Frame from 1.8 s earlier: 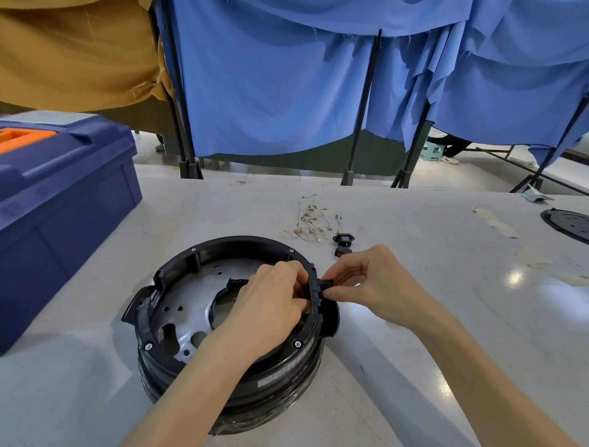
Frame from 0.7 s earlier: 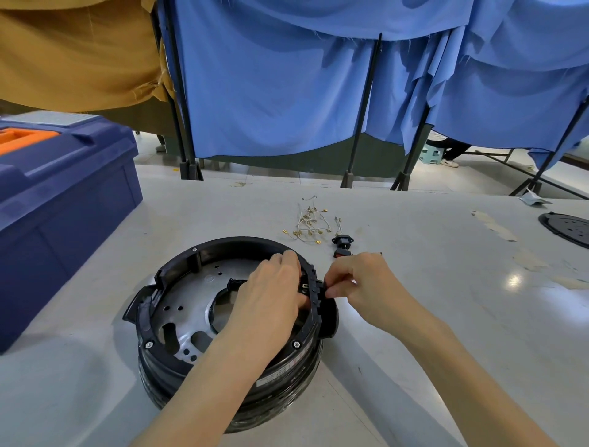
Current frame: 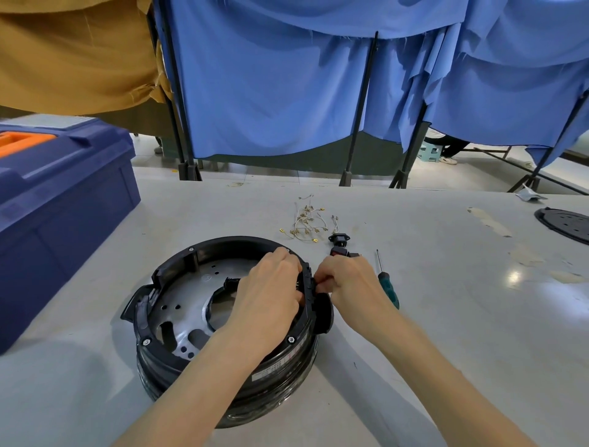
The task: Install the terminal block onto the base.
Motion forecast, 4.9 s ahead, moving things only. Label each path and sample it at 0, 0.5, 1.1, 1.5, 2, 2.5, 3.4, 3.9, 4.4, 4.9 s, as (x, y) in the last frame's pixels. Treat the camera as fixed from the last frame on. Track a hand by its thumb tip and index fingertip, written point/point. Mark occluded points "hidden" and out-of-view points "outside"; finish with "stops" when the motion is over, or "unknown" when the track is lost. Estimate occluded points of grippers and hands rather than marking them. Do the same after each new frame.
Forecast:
black and red terminal switch: (313, 287) (299, 284) (299, 284) (299, 284) hidden hidden hidden hidden hidden hidden
black and red terminal switch: (354, 255) (354, 257) (351, 265) (329, 268) (325, 277) (327, 292) (324, 297) (324, 297) (322, 295) (317, 295)
left hand: (293, 281)/(296, 261) (304, 284)/(300, 263) (306, 280)/(299, 265) (297, 295)/(301, 279) (311, 290)/(311, 302) (330, 330)/(316, 303) (304, 306)/(305, 294) (306, 308)/(304, 295) stops
right hand: (338, 286)/(314, 282) (355, 256)/(349, 252) (351, 265)/(353, 255) (332, 274)/(324, 262) (331, 290)/(326, 265) (337, 302)/(333, 289) (334, 304)/(328, 292) (333, 305)/(325, 294) (332, 302)/(326, 290) (323, 306)/(321, 289)

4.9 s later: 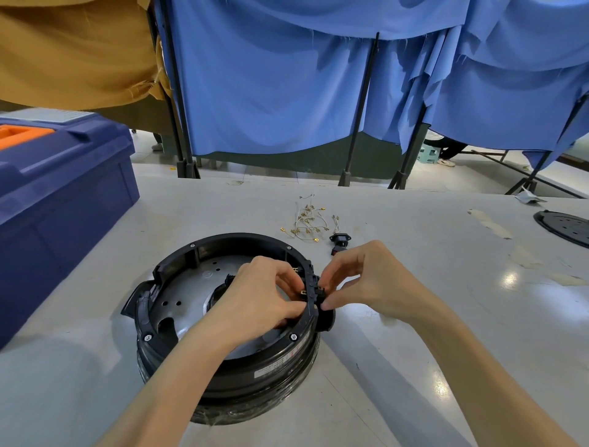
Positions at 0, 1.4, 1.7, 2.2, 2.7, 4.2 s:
black and red terminal switch: (319, 295) (306, 291) (306, 291) (306, 291) (306, 291) hidden
black and red terminal switch: (338, 250) (338, 250) (339, 255) (342, 264) (329, 269) (329, 306)
left hand: (313, 308)/(305, 296) (302, 299)/(303, 289) (303, 298)/(302, 288) (306, 296)/(304, 288) (304, 299)/(303, 291) (298, 316)/(301, 308)
right hand: (325, 307)/(324, 289) (347, 256)/(338, 240) (333, 261)/(335, 251) (345, 254)/(340, 250) (333, 286)/(330, 269) (338, 320)/(342, 307)

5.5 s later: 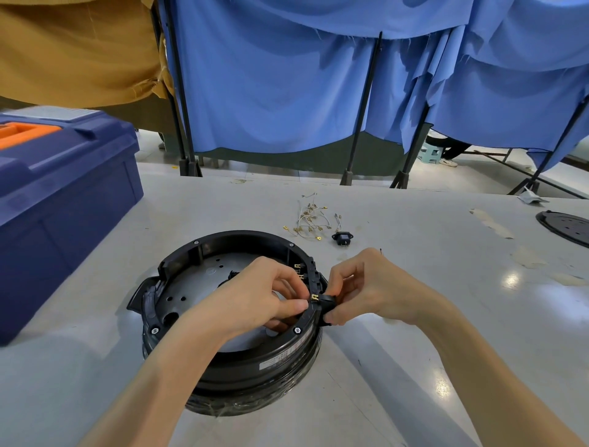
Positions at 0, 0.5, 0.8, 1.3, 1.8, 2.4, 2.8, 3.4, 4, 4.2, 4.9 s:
round black cooker base: (232, 317) (232, 317) (232, 317) (232, 317) (232, 317) (232, 316) (233, 317) (251, 313) (263, 307) (275, 314) (282, 326)
black and red terminal switch: (325, 302) (327, 306) (324, 305) (323, 306) (321, 302) (319, 303) (315, 295) (315, 295) (315, 295) (315, 295) hidden
left hand: (305, 305)/(306, 306) (306, 304)/(308, 307) (307, 305)/(306, 304) (308, 306)/(305, 305) (304, 304)/(305, 299) (304, 301)/(307, 293) (300, 308)/(295, 292) (278, 253)/(293, 216) (260, 237)/(254, 228) (253, 237)/(241, 230) (271, 245)/(246, 238)
right hand: (330, 321)/(338, 308) (333, 322)/(336, 308) (333, 324)/(331, 304) (328, 321)/(332, 307) (323, 301)/(331, 296) (309, 300)/(330, 297) (307, 300)/(335, 286) (315, 292)/(329, 262) (333, 280)/(343, 264) (345, 267)/(336, 247) (327, 255)/(329, 238)

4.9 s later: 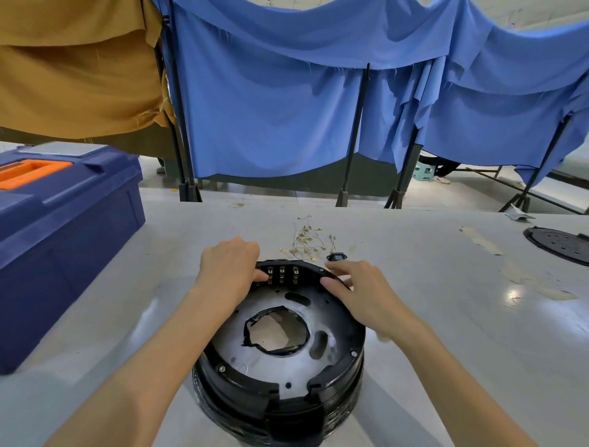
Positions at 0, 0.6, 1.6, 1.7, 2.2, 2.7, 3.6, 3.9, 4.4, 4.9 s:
black power socket block: (336, 257) (336, 257) (336, 257) (336, 257) (336, 257) (336, 258) (330, 268) (327, 273) (324, 276) (322, 278)
left hand: (267, 268)/(243, 262) (270, 263)/(258, 254) (249, 275)/(231, 267) (253, 266)/(248, 254) (246, 266)/(245, 249) (233, 257)/(256, 246) (238, 259)/(258, 249) (242, 260)/(258, 252) (327, 295)/(327, 251) (334, 301)/(327, 268)
right hand: (319, 276)/(322, 260) (320, 280)/(331, 259) (327, 276)/(317, 262) (320, 270)/(320, 259) (334, 303)/(326, 283) (343, 256)/(334, 249) (318, 260)/(324, 260) (324, 280)/(324, 268) (336, 286)/(324, 268) (337, 284)/(325, 271)

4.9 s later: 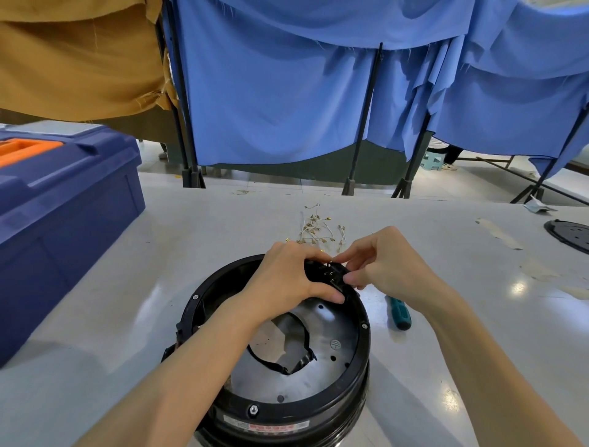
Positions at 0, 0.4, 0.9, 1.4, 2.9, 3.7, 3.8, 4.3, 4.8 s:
round black cooker base: (273, 348) (274, 348) (274, 349) (273, 349) (274, 350) (281, 350) (283, 349) (290, 350) (284, 345)
black power socket block: (335, 274) (334, 274) (335, 274) (337, 275) (335, 289) (363, 309) stops
left hand: (348, 299)/(339, 262) (350, 297)/(333, 266) (350, 298)/(327, 270) (351, 298)/(326, 272) (333, 273)/(335, 249) (262, 263)/(266, 269) (269, 264)/(272, 267) (274, 256)/(278, 257) (276, 251)/(280, 251)
right hand: (350, 280)/(338, 265) (347, 283)/(335, 276) (352, 276)/(337, 273) (350, 280)/(340, 276) (339, 283)/(328, 272) (329, 286)/(320, 269) (333, 285)/(320, 264) (353, 285)/(323, 257) (359, 252)/(353, 252)

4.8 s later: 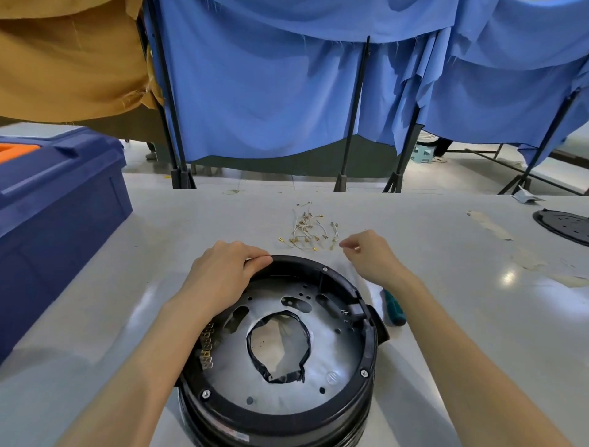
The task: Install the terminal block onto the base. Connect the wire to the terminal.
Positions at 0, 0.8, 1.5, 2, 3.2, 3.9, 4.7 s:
thin wire with brass connectors: (335, 235) (341, 242) (347, 273) (355, 251) (339, 320) (346, 319) (351, 321)
left hand: (267, 253)/(271, 253) (267, 254)/(271, 253) (268, 255)/(273, 255) (279, 240)/(283, 234) (336, 312)/(332, 320) (341, 310)/(336, 318) (347, 306)/(344, 315)
right hand: (352, 250)/(346, 250) (359, 251)/(351, 249) (356, 281)/(351, 278) (350, 255)/(347, 245) (316, 260)/(305, 258) (315, 261)/(305, 267) (316, 264)/(307, 269)

